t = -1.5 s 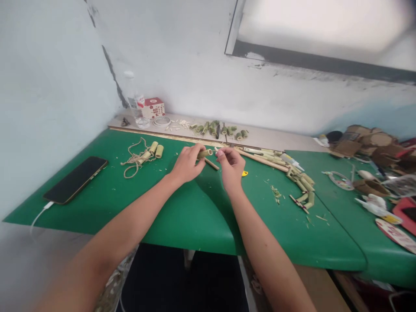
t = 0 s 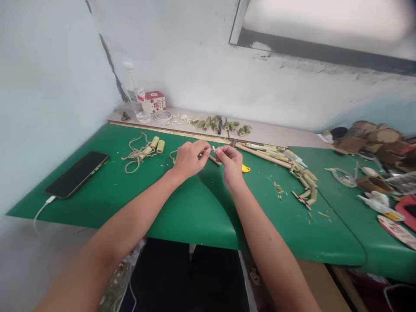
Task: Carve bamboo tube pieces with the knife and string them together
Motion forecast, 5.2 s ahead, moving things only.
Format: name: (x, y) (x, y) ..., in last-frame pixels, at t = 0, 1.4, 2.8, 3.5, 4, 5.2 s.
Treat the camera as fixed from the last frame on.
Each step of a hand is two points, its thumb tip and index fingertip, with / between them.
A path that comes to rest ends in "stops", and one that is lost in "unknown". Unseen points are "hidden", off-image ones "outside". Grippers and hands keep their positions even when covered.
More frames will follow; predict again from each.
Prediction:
left hand: (209, 149)/(209, 152) (208, 151)/(213, 142) (206, 154)/(211, 142) (206, 151)/(213, 142) (205, 153)/(211, 143) (211, 150)/(214, 147)

